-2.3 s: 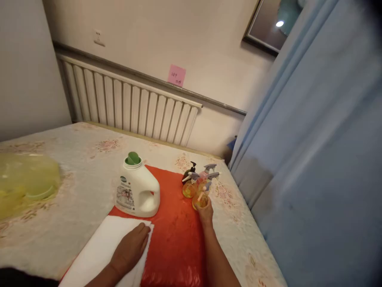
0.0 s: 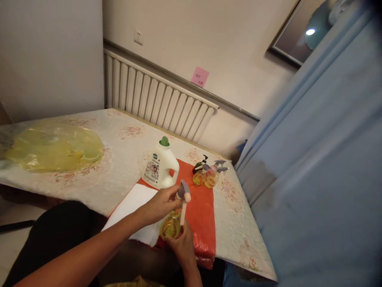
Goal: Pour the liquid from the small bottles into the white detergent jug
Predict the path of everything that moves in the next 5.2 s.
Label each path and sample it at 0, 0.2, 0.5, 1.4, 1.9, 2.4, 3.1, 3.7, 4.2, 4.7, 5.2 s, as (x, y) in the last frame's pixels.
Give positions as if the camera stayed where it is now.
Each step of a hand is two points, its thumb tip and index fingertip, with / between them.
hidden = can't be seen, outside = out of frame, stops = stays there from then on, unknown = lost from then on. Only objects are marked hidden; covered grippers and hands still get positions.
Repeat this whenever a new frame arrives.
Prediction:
ribbed clear yellow bottle: (171, 225) (172, 225) (174, 224) (188, 157) (183, 148) (180, 147) (178, 146) (178, 144) (177, 141) (174, 139) (173, 139)
grey and pink spray head: (184, 191) (180, 186) (152, 169) (126, 184) stops
left hand: (187, 200)/(184, 199) (186, 199)/(183, 199) (164, 175)/(166, 174) (135, 185)/(137, 185) stops
right hand: (168, 236)/(176, 213) (168, 235)/(177, 213) (171, 233)/(181, 212) (189, 165)/(192, 150) (187, 155)/(185, 140) (187, 153)/(184, 138) (188, 150)/(181, 137) (188, 146)/(181, 134) (186, 142)/(178, 132) (183, 138)/(175, 130) (182, 138)/(174, 130)

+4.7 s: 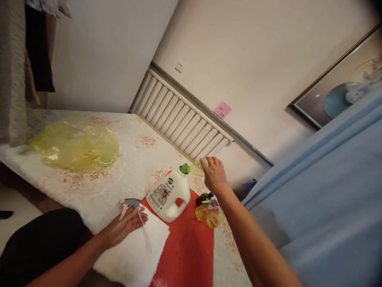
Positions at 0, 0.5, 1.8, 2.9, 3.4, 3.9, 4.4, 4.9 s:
ribbed clear yellow bottle: (198, 169) (197, 168) hidden (184, 250) (181, 257) (182, 268) (180, 269) (179, 271)
grey and pink spray head: (131, 203) (132, 204) (163, 184) (182, 221) (183, 226) (191, 224) (193, 220) (192, 218)
left hand: (140, 208)/(141, 208) (141, 209)/(142, 207) (176, 191)/(174, 185) (193, 234)/(191, 224) (191, 244)/(192, 233) (197, 241)/(195, 228) (197, 234)/(197, 227) (194, 232)/(196, 219)

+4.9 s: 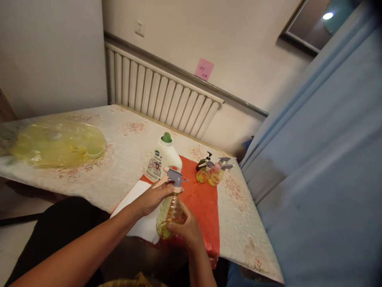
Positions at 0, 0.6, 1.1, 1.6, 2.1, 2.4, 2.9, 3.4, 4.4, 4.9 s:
ribbed clear yellow bottle: (170, 217) (171, 217) (173, 216) (171, 215) (169, 216) (169, 216) (171, 217) (179, 213) (182, 148) (173, 144)
grey and pink spray head: (174, 177) (176, 177) (177, 176) (177, 175) (177, 177) (176, 177) (177, 178) (183, 180) (186, 137) (175, 135)
left hand: (176, 186)/(181, 177) (180, 187)/(182, 180) (184, 189)/(184, 181) (180, 185)/(183, 185) (181, 187)/(185, 187) (182, 188)/(184, 187) (183, 191)/(184, 184) (186, 193)/(189, 191) (150, 193)/(149, 190) unknown
right hand: (166, 227)/(171, 202) (167, 226)/(172, 202) (169, 226)/(174, 201) (169, 225)/(173, 201) (169, 226)/(173, 203) (168, 226)/(173, 202) (167, 227)/(172, 203) (169, 225)/(176, 201) (178, 155)/(182, 149) (168, 151)/(172, 146)

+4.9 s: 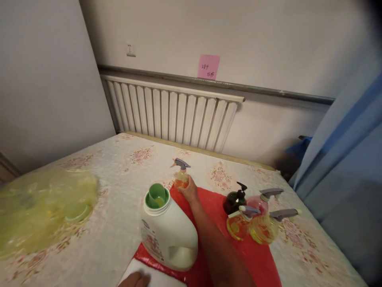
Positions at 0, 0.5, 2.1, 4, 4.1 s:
round clear yellow bottle: (238, 226) (238, 226) (230, 265) outside outside
grey and white spray head: (248, 211) (248, 211) (253, 251) hidden hidden
right hand: (179, 187)/(184, 177) (188, 206)/(194, 194) outside/(235, 250) unknown

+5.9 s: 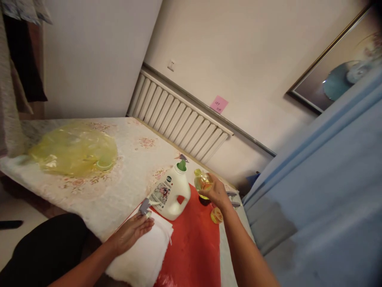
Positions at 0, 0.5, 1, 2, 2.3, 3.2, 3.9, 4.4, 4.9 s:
round clear yellow bottle: (203, 183) (195, 172) (195, 171) (194, 167) (193, 165) (190, 163) (197, 186) (195, 234) (191, 241)
grey and white spray head: (145, 207) (145, 208) (144, 208) (144, 208) (144, 208) (144, 208) (148, 199) (160, 187) (179, 205)
left hand: (149, 216)/(148, 215) (148, 216)/(149, 217) (148, 216)/(148, 217) (148, 216)/(148, 218) (147, 216)/(148, 218) (147, 216)/(148, 218) (152, 209)/(151, 208) (169, 199)/(166, 191) (186, 220)/(183, 210)
right hand: (200, 190)/(205, 173) (198, 180)/(197, 166) (201, 177)/(197, 166) (202, 172)/(196, 161) (202, 169)/(195, 158) (199, 166)/(191, 156) (195, 195)/(200, 180) (191, 245)/(200, 222) (187, 254)/(197, 226)

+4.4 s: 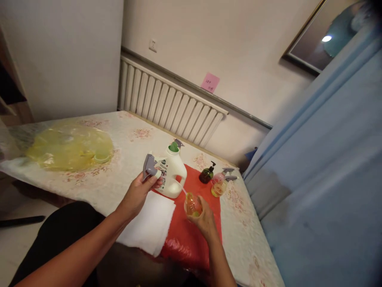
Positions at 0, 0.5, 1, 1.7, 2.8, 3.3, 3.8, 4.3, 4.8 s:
round clear yellow bottle: (193, 206) (189, 211) (182, 216) (181, 221) (173, 233) (174, 234) (173, 235) (174, 237) (186, 227)
grey and white spray head: (150, 167) (170, 181) (175, 188) (174, 191) (178, 195) (180, 197) (182, 201) (182, 204) (193, 197)
left hand: (159, 176)/(158, 171) (177, 192)/(176, 185) (178, 201)/(181, 192) (175, 206)/(179, 200) (177, 208)/(181, 207) (181, 209)/(182, 203) (181, 207)/(186, 202) (184, 211)/(187, 206) (181, 206)/(184, 205)
right hand: (190, 214)/(197, 195) (186, 221)/(194, 199) (178, 227)/(185, 202) (175, 229)/(183, 204) (168, 239)/(175, 213) (169, 240)/(175, 214) (172, 242)/(175, 220) (173, 245)/(176, 218) (188, 234)/(188, 209)

